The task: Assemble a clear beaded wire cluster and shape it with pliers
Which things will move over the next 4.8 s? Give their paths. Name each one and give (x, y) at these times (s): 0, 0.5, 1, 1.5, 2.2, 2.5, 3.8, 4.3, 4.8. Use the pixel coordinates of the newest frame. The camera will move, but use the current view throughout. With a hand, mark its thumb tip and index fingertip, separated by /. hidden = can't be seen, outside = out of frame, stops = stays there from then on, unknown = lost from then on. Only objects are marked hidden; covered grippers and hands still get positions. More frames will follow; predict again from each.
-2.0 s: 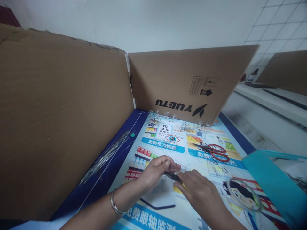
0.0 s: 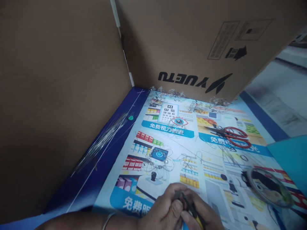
yellow-handled needle-nose pliers: hidden hidden (215, 203) (212, 202) (210, 200) (212, 197) (220, 185) stops
clear beaded wire cluster: (157, 169) (157, 169) (157, 169) (160, 167) (158, 168) (153, 165) (159, 177) (154, 176) (152, 178)
left hand: (181, 204)/(190, 196) (186, 219)/(189, 197) (152, 190)/(166, 189) (149, 172)/(157, 172) (148, 167)/(153, 170) (145, 161)/(145, 165) (148, 167)/(146, 168) (146, 161)/(146, 167) (146, 153)/(149, 165)

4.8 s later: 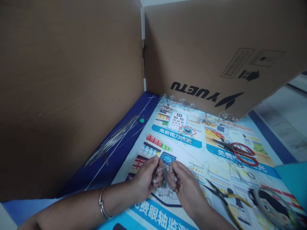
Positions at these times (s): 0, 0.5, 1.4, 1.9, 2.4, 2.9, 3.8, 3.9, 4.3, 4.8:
clear beaded wire cluster: (165, 179) (166, 170) (165, 167) (165, 169) (165, 169) (164, 169) (163, 163) (162, 164) (159, 167) (162, 169)
left hand: (159, 154)/(161, 166) (160, 149)/(165, 148) (172, 181)/(172, 154) (174, 187)/(173, 157) (174, 188)/(172, 156) (175, 185)/(171, 159) (169, 171)/(167, 159) (167, 171)/(165, 160) (162, 182)/(164, 164) (164, 185)/(170, 158)
right hand: (174, 160)/(174, 173) (173, 153)/(175, 164) (176, 156)/(172, 159) (174, 161)/(169, 161) (174, 163)/(168, 161) (172, 162)/(165, 160) (222, 188)/(218, 189) (226, 196)/(219, 188) (231, 204)/(220, 191) (240, 218)/(228, 194)

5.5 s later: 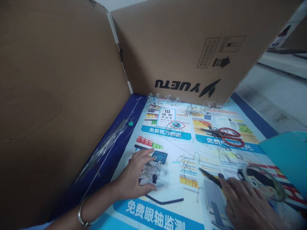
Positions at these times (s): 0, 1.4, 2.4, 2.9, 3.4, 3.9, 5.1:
yellow-handled needle-nose pliers: (220, 183) (222, 186) (251, 228) (235, 218) (186, 193) (171, 178) (177, 163)
short bent silver wire: (199, 192) hidden (206, 204) (195, 190) (159, 175) (151, 163) (157, 151)
right hand: (230, 197)/(219, 178) (228, 199)/(219, 182) (245, 228)/(241, 229) (232, 222)/(218, 202) (181, 194)/(176, 187) (168, 180)/(166, 176) (174, 165)/(175, 161)

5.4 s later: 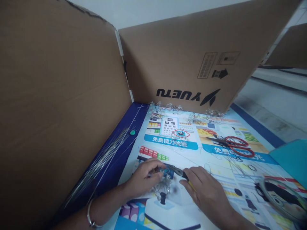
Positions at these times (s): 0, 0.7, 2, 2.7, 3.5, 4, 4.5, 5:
clear beaded wire cluster: (162, 187) (161, 190) (162, 192) (162, 191) (162, 197) (162, 199) stops
left hand: (161, 174)/(166, 169) (160, 176)/(161, 175) (162, 178)/(162, 177) (165, 180)/(164, 179) (158, 188)/(161, 181) (163, 190)/(161, 184) (161, 190)/(159, 182) (160, 189)/(160, 182)
right hand: (183, 179)/(183, 174) (181, 181)/(181, 174) (183, 181)/(180, 173) (186, 180)/(183, 171) (186, 183)/(183, 174) (184, 185)/(182, 175) stops

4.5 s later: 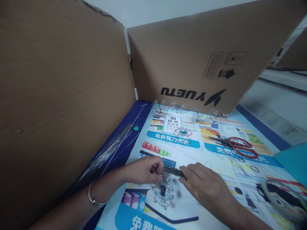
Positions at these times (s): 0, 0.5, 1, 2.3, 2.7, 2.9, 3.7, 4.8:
yellow-handled needle-nose pliers: (185, 176) (185, 175) (184, 177) (184, 175) (191, 178) (192, 186) (186, 185) (186, 184)
left hand: (162, 181)/(160, 174) (161, 181)/(161, 174) (161, 181)/(162, 174) (168, 170)/(169, 174) (161, 168)/(164, 172) (159, 167)/(162, 172) (162, 168)/(163, 172) (161, 171)/(164, 175)
right hand: (183, 178)/(180, 170) (184, 179)/(182, 169) (182, 179)/(180, 172) (181, 179)/(179, 170) (190, 181)/(187, 170) (192, 189)/(188, 178) (182, 183)/(182, 179) (183, 184)/(185, 185)

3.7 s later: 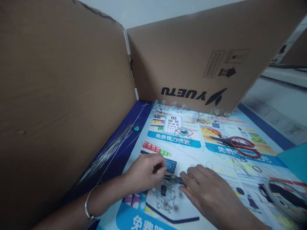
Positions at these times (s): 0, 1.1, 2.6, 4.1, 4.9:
yellow-handled needle-nose pliers: (186, 185) (186, 184) (198, 184) (191, 185) (190, 184)
clear beaded wire cluster: (164, 194) (164, 194) (164, 190) (170, 191) (169, 191)
right hand: (182, 183)/(182, 179) (183, 184)/(186, 185) (195, 187)/(195, 185) (189, 185)/(186, 183) (189, 184)/(187, 183)

